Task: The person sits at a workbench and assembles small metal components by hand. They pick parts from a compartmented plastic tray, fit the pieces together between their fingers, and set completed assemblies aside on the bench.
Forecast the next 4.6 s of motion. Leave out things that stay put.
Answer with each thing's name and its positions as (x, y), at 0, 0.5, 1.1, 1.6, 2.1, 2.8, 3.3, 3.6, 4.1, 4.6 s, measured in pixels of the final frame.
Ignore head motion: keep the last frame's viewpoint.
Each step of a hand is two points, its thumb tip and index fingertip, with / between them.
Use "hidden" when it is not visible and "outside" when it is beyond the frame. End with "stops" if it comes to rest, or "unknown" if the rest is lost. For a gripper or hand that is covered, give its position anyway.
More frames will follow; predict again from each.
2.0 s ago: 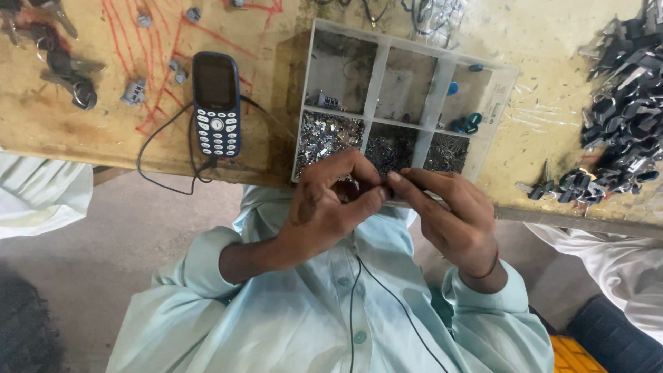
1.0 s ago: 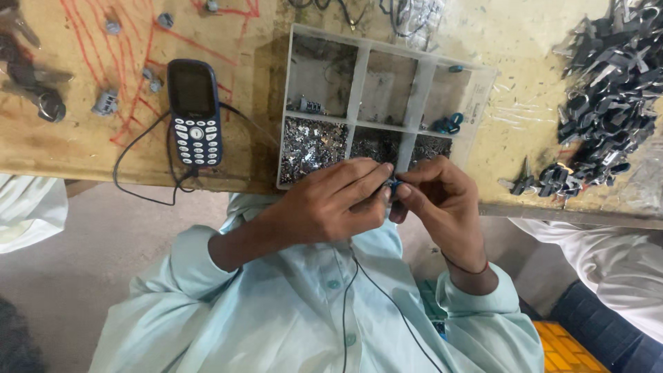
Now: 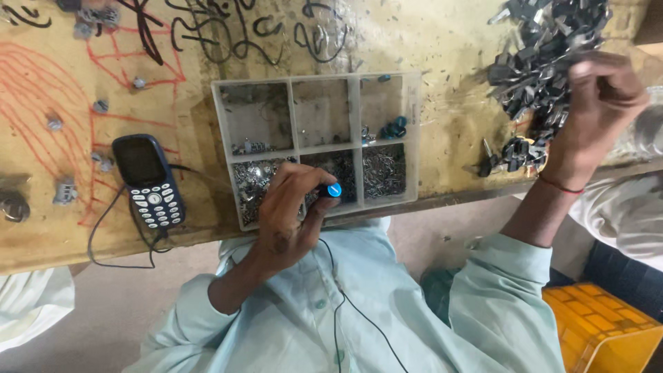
grey lock cylinder: (322, 191) (314, 194) (316, 207) (313, 210) (332, 230) (394, 163) (443, 111) stops
blue lock cap: (334, 191) (326, 195) (329, 208) (326, 210) (342, 229) (362, 238) (443, 123) stops
black-headed keys on a ring: hidden hidden (487, 140) (560, 134) (354, 230) (404, 179) (440, 143) stops
left hand: (331, 196)/(328, 178) (329, 201)/(323, 183) (330, 215)/(325, 196) (327, 220)/(326, 201) (333, 237)/(336, 214) (354, 246)/(356, 229) (269, 209)/(267, 196) (265, 212)/(261, 204) (279, 215)/(275, 206) (316, 210)/(313, 197)

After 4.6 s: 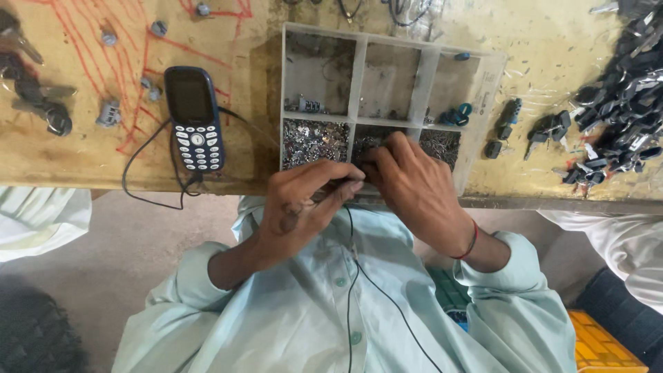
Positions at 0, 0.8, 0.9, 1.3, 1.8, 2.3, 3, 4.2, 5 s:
left hand: (357, 186)/(357, 172) (376, 180)/(382, 166) (377, 183)/(385, 165) (378, 186)/(386, 168) (370, 183)/(378, 169) (370, 188)/(382, 173) (377, 195)/(378, 187) (379, 192)/(386, 184) (379, 205)/(382, 192)
right hand: (370, 175)/(371, 163) (399, 178)/(394, 176) (399, 177)/(394, 177) (398, 178)/(391, 178) (402, 174)/(395, 166) (391, 182)/(396, 176) (435, 169)/(440, 161) (403, 193)/(400, 190) (398, 197)/(401, 193)

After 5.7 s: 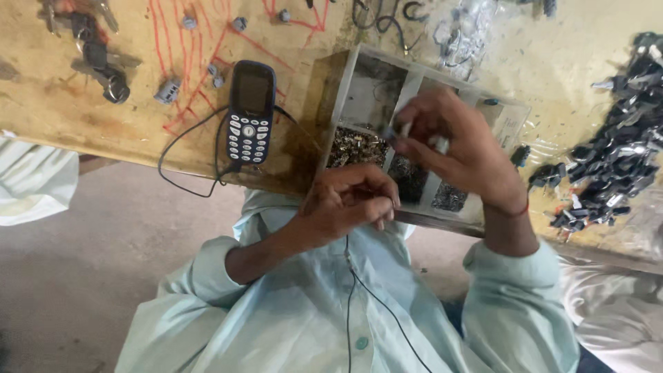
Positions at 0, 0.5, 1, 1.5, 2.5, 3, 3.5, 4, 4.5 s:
grey lock cylinder: (523, 152) (523, 152) (523, 152) (523, 152) (523, 152) (523, 152) (515, 149) (428, 175) hidden
blue lock cap: (518, 163) (518, 163) (518, 163) (518, 163) (518, 163) (518, 163) (516, 163) (437, 190) hidden
black-headed keys on a ring: (504, 181) (504, 181) (504, 181) (504, 181) (504, 181) (504, 181) (507, 192) (439, 213) (480, 206)
grey lock cylinder: (392, 136) (404, 172) (417, 210) hidden hidden (411, 214) (418, 213) (447, 219) (478, 225)
blue lock cap: hidden hidden hidden (495, 123) (414, 210) (412, 216) (419, 214) hidden hidden
left hand: (386, 206)/(392, 204) (398, 210)/(390, 210) (397, 220)/(403, 199) (401, 220)/(404, 209) (398, 227)/(401, 219) (406, 221)/(421, 204) (400, 214)/(425, 200) (402, 226)/(419, 206) (392, 239)/(393, 229)
right hand: (400, 148)/(399, 113) (429, 204)/(418, 191) (413, 212)/(424, 197) (491, 137)/(498, 136) (419, 216)/(429, 210) (480, 214)/(485, 200) (487, 208)/(511, 199) (421, 226)/(454, 223) (471, 254)/(464, 209)

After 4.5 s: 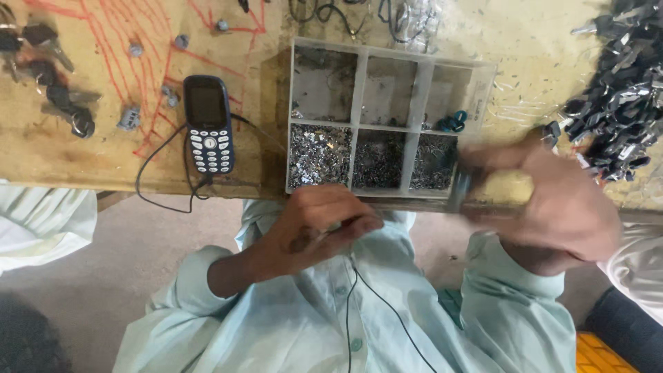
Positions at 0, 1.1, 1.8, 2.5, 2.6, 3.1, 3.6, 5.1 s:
left hand: (375, 229)/(375, 219) (365, 186)/(369, 172) (384, 193)/(392, 178) (375, 196)/(378, 185) (376, 204)/(378, 192) (372, 192)/(374, 184) (376, 196)/(377, 188) (367, 207)/(370, 198)
right hand: (461, 233)/(445, 187) (399, 178)/(396, 176) (402, 186)/(398, 184) (393, 193)/(409, 181) (394, 197)/(414, 171) (424, 181)/(431, 173) (411, 194)/(415, 184) (398, 157)/(394, 138)

